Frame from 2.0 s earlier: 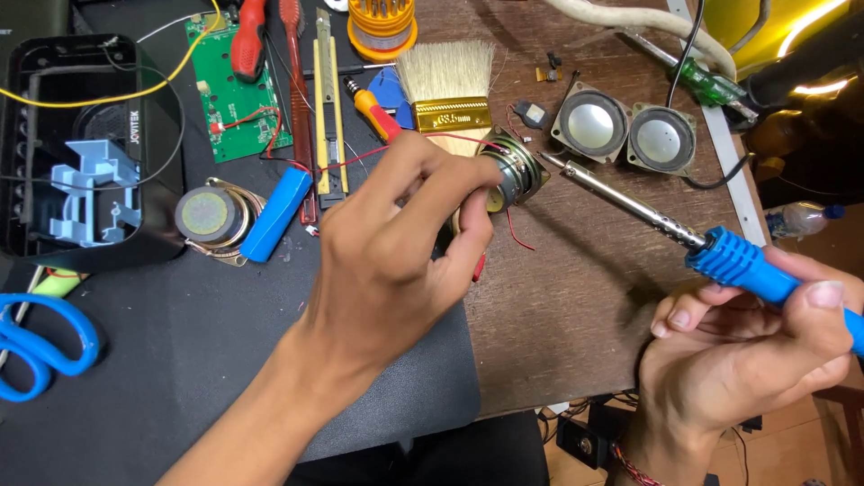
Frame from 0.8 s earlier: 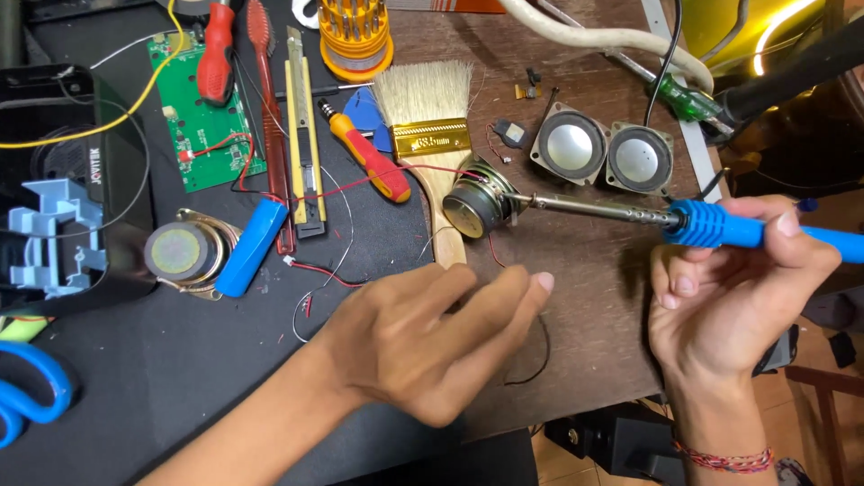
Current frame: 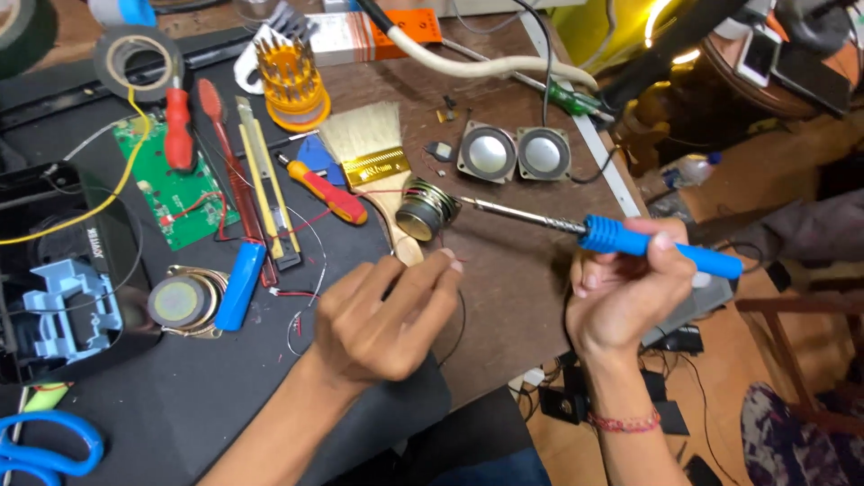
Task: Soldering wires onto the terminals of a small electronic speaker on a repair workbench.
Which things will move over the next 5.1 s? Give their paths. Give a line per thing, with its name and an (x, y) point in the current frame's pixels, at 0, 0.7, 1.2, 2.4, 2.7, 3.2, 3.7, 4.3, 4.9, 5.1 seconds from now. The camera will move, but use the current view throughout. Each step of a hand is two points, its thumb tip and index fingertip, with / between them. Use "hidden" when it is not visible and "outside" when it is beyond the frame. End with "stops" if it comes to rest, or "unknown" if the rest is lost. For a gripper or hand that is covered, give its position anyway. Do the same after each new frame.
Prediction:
blue-handled soldering iron: (601, 234) (590, 240) (590, 239) (585, 232) stops
left hand: (430, 256)/(452, 282) (438, 258)/(446, 282) (453, 264)/(448, 279) (459, 258)/(444, 284) (460, 260)/(443, 286) (460, 260)/(443, 288) (460, 260)/(446, 285) (455, 261)/(447, 279) (444, 260)/(446, 273) (444, 260)/(445, 274)
right hand: (669, 236)/(638, 223) (657, 242)/(625, 230) (649, 240)/(620, 241) (647, 234)/(616, 219) (647, 232)/(615, 217) (644, 230)/(613, 215) (644, 231)/(615, 214) (645, 233)/(614, 221) (644, 237)/(615, 233) (642, 237)/(616, 234)

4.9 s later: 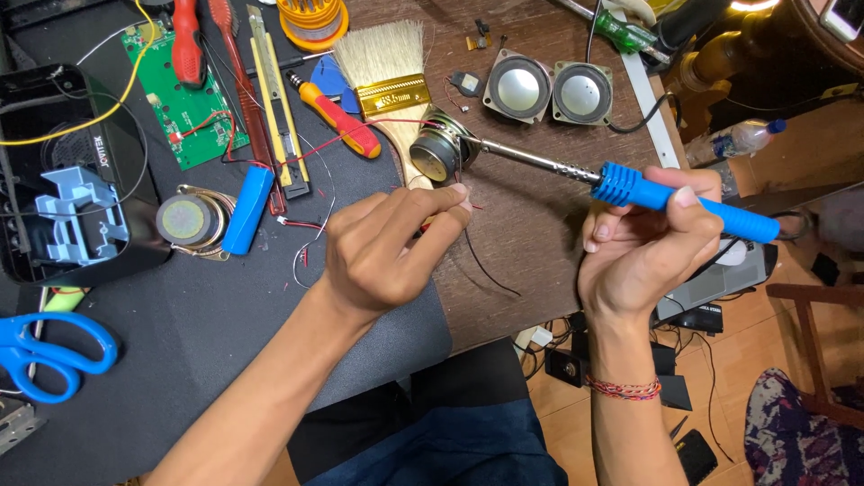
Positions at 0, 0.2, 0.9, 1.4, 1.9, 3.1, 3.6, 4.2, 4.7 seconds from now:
blue-handled soldering iron: (614, 184) (613, 184) (615, 186) (615, 188) (616, 190) (616, 190) (616, 189) (618, 194) (613, 202)
left hand: (456, 198)/(457, 213) (456, 197)/(457, 214) (457, 201)/(454, 221) (454, 201)/(452, 225) stops
right hand: (684, 193)/(652, 188) (683, 192)/(653, 188) (682, 194)/(657, 192) (684, 196)/(654, 193) (685, 196)/(653, 192) (687, 197)/(657, 193) (685, 198)/(659, 193) (684, 206)/(660, 196) (681, 218)/(659, 203)

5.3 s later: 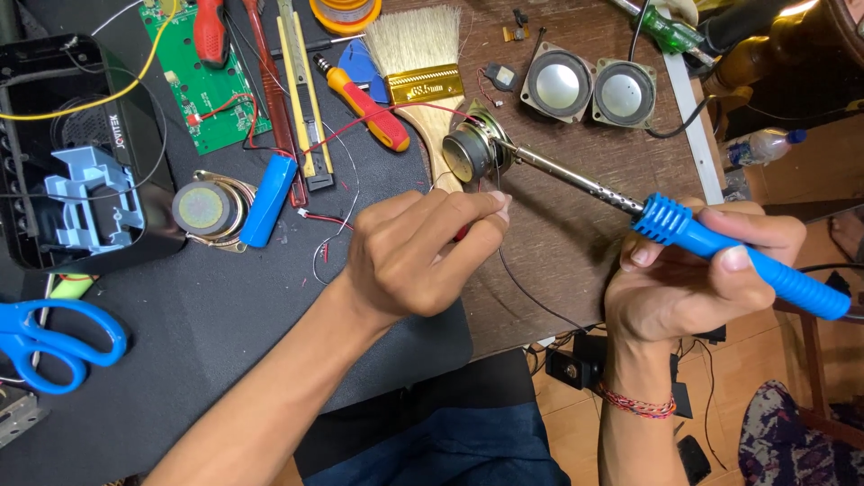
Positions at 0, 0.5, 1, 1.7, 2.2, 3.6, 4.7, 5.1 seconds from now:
blue-handled soldering iron: (660, 219) (659, 221) (657, 226) (657, 224) (658, 223) (679, 224) (671, 218) (647, 201)
short thin black wire: (509, 271) (509, 273) (508, 273) (517, 280) (482, 282) (441, 275) (402, 176) (400, 174)
left hand: (491, 207)/(483, 231) (490, 208)/(482, 231) (488, 207)/(483, 230) (498, 224)/(506, 228) (468, 200)/(455, 213) (491, 201)/(474, 218) (448, 179)/(431, 183) (425, 196)/(402, 185)
right hand: (734, 246)/(710, 225) (736, 250)/(712, 226) (734, 255)/(709, 231) (732, 251)/(711, 230) (733, 252)/(709, 228) (762, 251)/(724, 232) (746, 234)/(711, 218) (718, 201)/(681, 187)

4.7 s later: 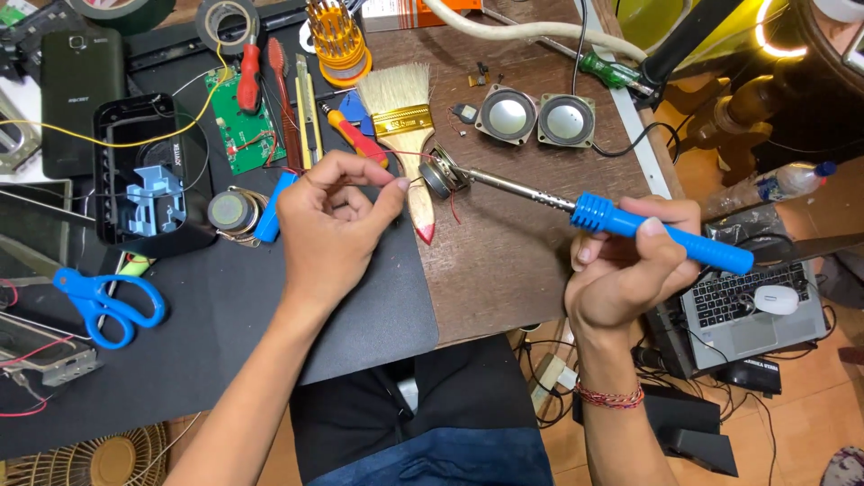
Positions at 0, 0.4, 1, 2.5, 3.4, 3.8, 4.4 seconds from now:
blue-handled soldering iron: (591, 213) (576, 202) (574, 218) (598, 223) (619, 218) (602, 237) (592, 239)
short thin black wire: (365, 180) (366, 180) (382, 246) (368, 252) (375, 255) (371, 256) (344, 258)
left hand: (401, 182)/(387, 184) (385, 197)/(370, 190) (360, 229)/(356, 243) (346, 242)/(342, 261) (353, 239)/(346, 266) (348, 239)/(342, 267) (297, 268)/(295, 283)
right hand: (648, 221)/(627, 213) (631, 197)/(605, 190) (623, 202)/(616, 203) (627, 212)/(619, 200) (646, 229)/(648, 206) (619, 256)/(627, 223) (471, 267)/(459, 252)

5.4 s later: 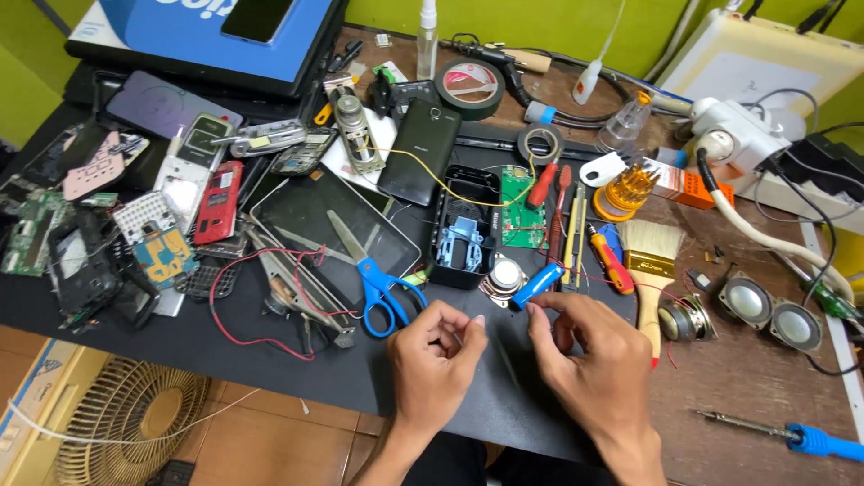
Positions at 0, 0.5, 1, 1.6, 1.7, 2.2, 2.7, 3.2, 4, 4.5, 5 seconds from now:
short thin black wire: (510, 321) (586, 324) (618, 348) hidden hidden hidden hidden hidden hidden hidden hidden
small black precision screwdriver: hidden hidden hidden hidden hidden hidden hidden (642, 175) (789, 411) (785, 391) (757, 364)
yellow utility knife: (574, 238) (574, 238) (574, 238) (574, 238) (574, 238) (574, 238) (557, 231) stops
left hand: (482, 320)/(468, 343) (478, 324)/(468, 348) (478, 327)/(470, 346) (480, 328)/(472, 347) (481, 329)/(473, 348) (483, 329)/(474, 349) (482, 328)/(473, 347) (483, 329)/(476, 345) (700, 368)/(715, 361) (689, 335)/(728, 302) (695, 331)/(720, 292)
right hand: (538, 312)/(534, 308) (603, 313)/(602, 315) (674, 340)/(673, 338) (617, 248)/(614, 240) (607, 241)/(603, 234) (601, 234)/(588, 225) (591, 226)/(582, 220) (628, 188)/(649, 182) (783, 413)/(798, 421) (786, 401)/(795, 401) (764, 383)/(770, 385)

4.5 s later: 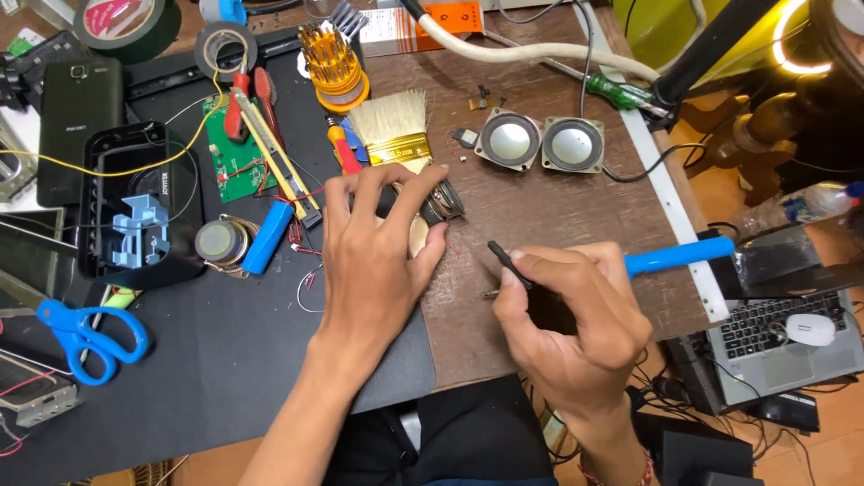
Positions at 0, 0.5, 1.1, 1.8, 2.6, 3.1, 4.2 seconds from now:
small black precision screwdriver: (502, 257) (470, 236) (458, 225) (458, 227) (465, 235) (510, 233) (513, 223)
left hand: (437, 223)/(438, 169) (434, 217)/(425, 161) (437, 223)/(416, 158) (436, 226)/(415, 158) (432, 235)/(418, 163) (432, 233)/(422, 171) (425, 229)/(427, 204)
right hand: (509, 267)/(515, 264) (486, 255)/(487, 257) (470, 243)/(468, 237) (470, 243)/(471, 243) (481, 241)/(479, 254) (524, 241)/(537, 243) (579, 229)/(579, 242)

